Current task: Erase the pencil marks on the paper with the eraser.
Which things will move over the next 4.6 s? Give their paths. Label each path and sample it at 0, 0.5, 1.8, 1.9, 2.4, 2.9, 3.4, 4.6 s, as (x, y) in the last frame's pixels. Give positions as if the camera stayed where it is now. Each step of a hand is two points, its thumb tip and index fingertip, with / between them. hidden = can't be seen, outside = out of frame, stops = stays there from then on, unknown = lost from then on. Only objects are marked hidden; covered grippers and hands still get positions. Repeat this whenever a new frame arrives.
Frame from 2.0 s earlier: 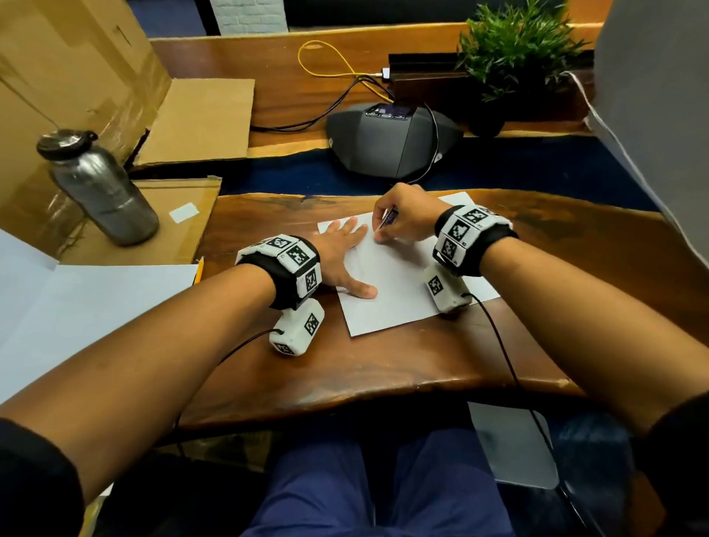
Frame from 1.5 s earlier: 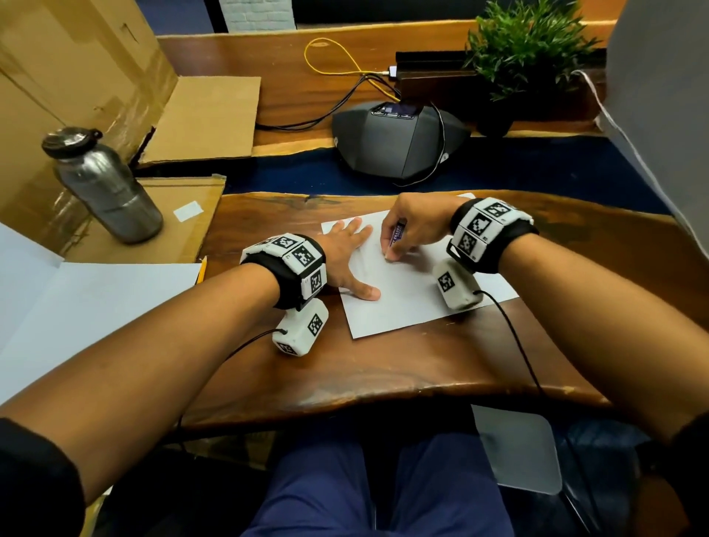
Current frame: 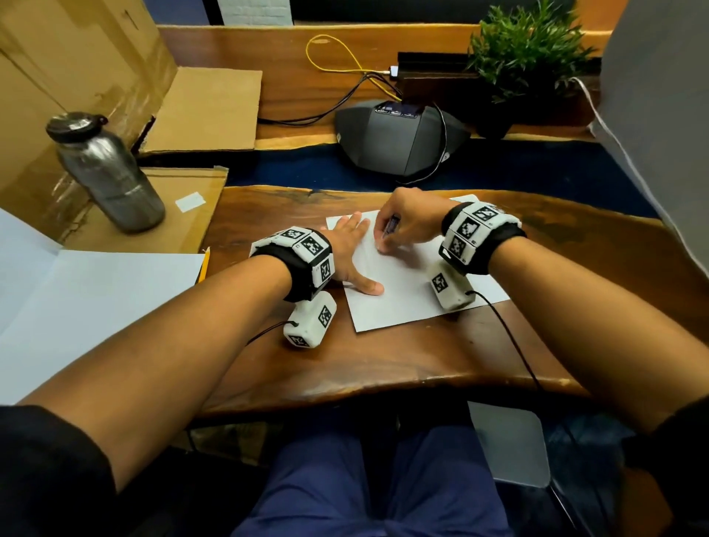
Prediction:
white sheet of paper: (415, 262) (417, 264) (433, 274) (431, 274) (426, 268) stops
small eraser in a blue sleeve: (389, 228) (392, 231) (443, 239) (440, 238) (429, 243) (410, 279) (419, 250) (401, 249)
left hand: (377, 292)/(365, 219) (376, 294)/(364, 220) (383, 308)/(362, 289) (385, 311)/(386, 273) (387, 327)/(399, 243) (386, 327)/(397, 242) (387, 328)/(399, 242) (387, 326)/(394, 239)
right hand: (382, 248)/(382, 242) (386, 253)/(386, 247) (433, 259)/(434, 252) (429, 259)/(431, 252) (410, 261)/(414, 255) (399, 300)/(400, 291) (402, 272)/(406, 265) (387, 265)/(390, 257)

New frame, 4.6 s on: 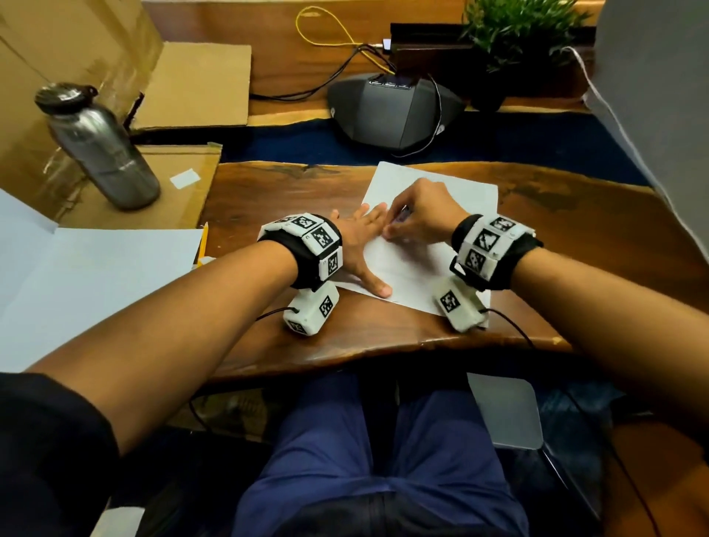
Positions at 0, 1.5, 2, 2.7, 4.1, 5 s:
small eraser in a blue sleeve: (399, 219) (416, 217) (378, 216) (376, 220) (387, 237) (450, 207)
left hand: (386, 294)/(391, 211) (379, 279)/(348, 220) (381, 293)/(353, 213) (383, 291)/(351, 210) (381, 292)/(351, 211) (417, 271)/(392, 208)
right hand: (385, 236)/(388, 228) (400, 231)/(403, 230) (370, 236)/(370, 231) (375, 239)/(372, 234) (381, 253)/(380, 248) (431, 225)/(437, 220)

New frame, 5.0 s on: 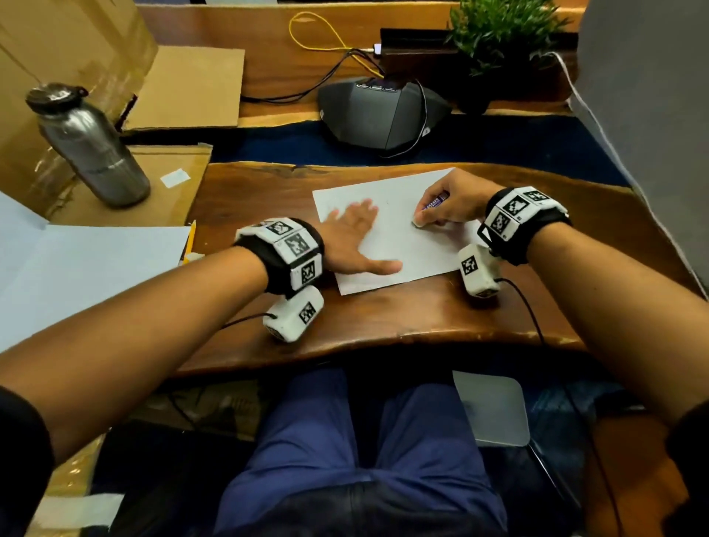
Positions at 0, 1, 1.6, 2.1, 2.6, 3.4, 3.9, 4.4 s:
white sheet of paper: (401, 230) (399, 230) (395, 234) (398, 230) (407, 242) (375, 245) stops
small eraser in a blue sleeve: (432, 206) (382, 196) (355, 188) (361, 208) (431, 222) (429, 242) (438, 231) (426, 240)
left hand: (397, 267)/(375, 207) (353, 265)/(339, 195) (353, 267)/(338, 195) (353, 265)/(336, 193) (365, 286)/(319, 253) (369, 306)/(380, 289) (380, 293)/(408, 229) (368, 309)/(415, 231)
right hand: (414, 223)/(419, 218) (370, 211)/(372, 203) (347, 200)/(352, 196) (354, 226)/(357, 218) (421, 234)/(431, 232) (419, 254)/(422, 250) (432, 237)/(437, 232) (424, 247)/(431, 245)

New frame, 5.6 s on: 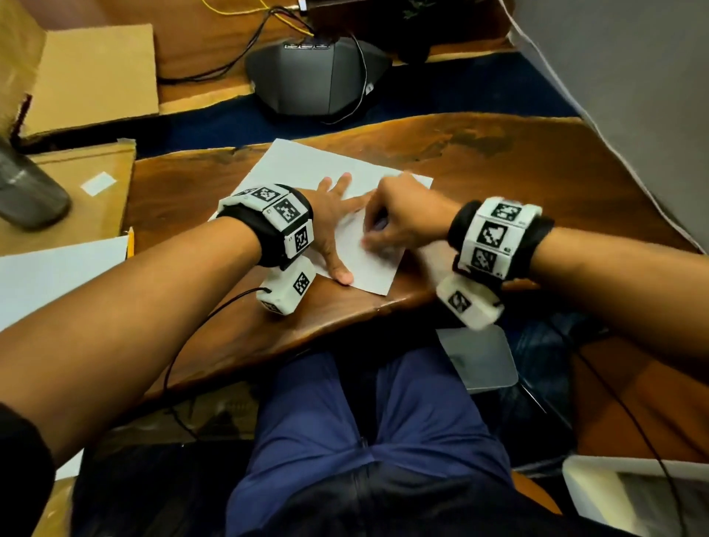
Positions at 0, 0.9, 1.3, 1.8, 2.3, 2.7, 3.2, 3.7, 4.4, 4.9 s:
small eraser in a blue sleeve: (374, 227) (370, 252) (377, 238) (396, 184) (372, 231) (370, 229) (395, 210) (406, 207) (408, 204) (398, 235)
left hand: (345, 287)/(372, 191) (352, 284)/(375, 187) (347, 282)/(372, 188) (346, 283)/(372, 188) (346, 283)/(369, 187) (346, 283)/(370, 188) (347, 281)/(371, 184) (363, 283)/(391, 191) (363, 282)/(391, 190) (360, 288)/(390, 190)
right hand: (367, 239)/(373, 238) (365, 267)/(368, 262) (369, 253)/(374, 247) (385, 205)/(391, 199) (365, 249)/(370, 243) (362, 249)/(370, 241) (382, 228)/(387, 221) (393, 222)/(398, 214) (397, 222)/(403, 215) (387, 252)/(392, 244)

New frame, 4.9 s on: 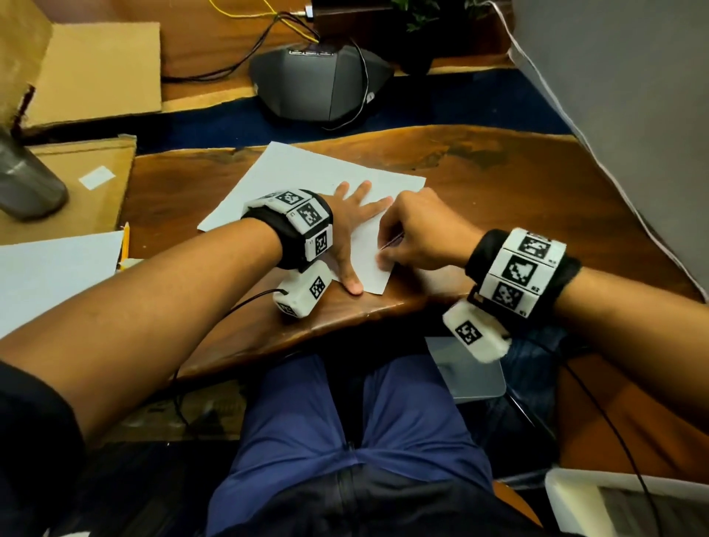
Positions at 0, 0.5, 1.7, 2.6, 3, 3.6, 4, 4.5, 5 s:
small eraser in a blue sleeve: (391, 242) (405, 203) (405, 199) (395, 201) (387, 214) (388, 233) (393, 191) (365, 243) (401, 186)
left hand: (351, 293)/(386, 198) (356, 281)/(389, 193) (357, 282)/(391, 192) (359, 276)/(388, 197) (357, 277)/(387, 198) (356, 280)/(387, 196) (359, 269)/(376, 187) (354, 271)/(379, 188) (355, 273)/(380, 185)
right hand: (379, 259)/(384, 251) (390, 217)/(397, 215) (391, 212)/(398, 204) (390, 212)/(391, 209) (381, 226)/(381, 223) (383, 241)/(380, 235) (383, 204)/(386, 197) (364, 253)/(365, 252) (390, 201)/(395, 195)

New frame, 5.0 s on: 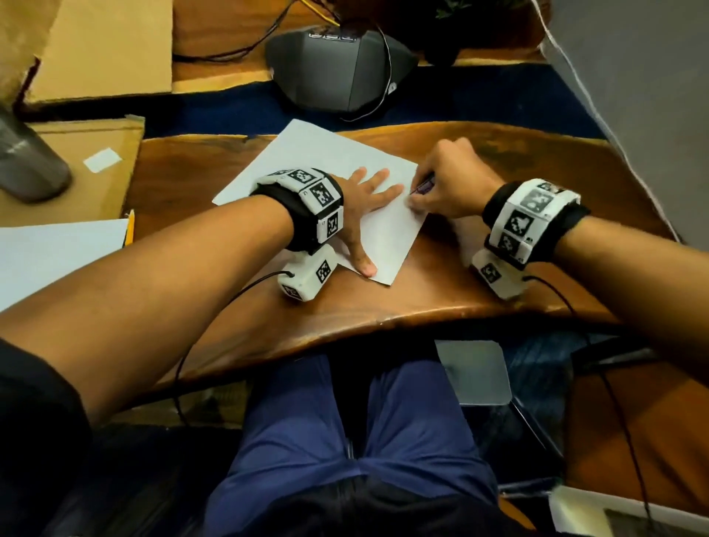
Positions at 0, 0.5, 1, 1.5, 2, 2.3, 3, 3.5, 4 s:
small eraser in a blue sleeve: (422, 187) (389, 240) (422, 197) (387, 214) (395, 203) (389, 218) (433, 179) (417, 180) (417, 174)
left hand: (368, 277)/(398, 184) (369, 276)/(401, 189) (370, 279)/(399, 183) (366, 280)/(397, 190) (365, 280)/(398, 185) (365, 280)/(396, 185) (360, 263)/(353, 188) (441, 312)/(416, 235) (457, 275)/(419, 209)
right hand: (410, 202)/(415, 196) (390, 253)/(393, 250) (408, 213)/(413, 211) (380, 229)/(385, 229) (388, 218)/(393, 216) (378, 232)/(386, 228) (421, 187)/(426, 186) (407, 183)/(418, 182) (408, 180)/(422, 183)

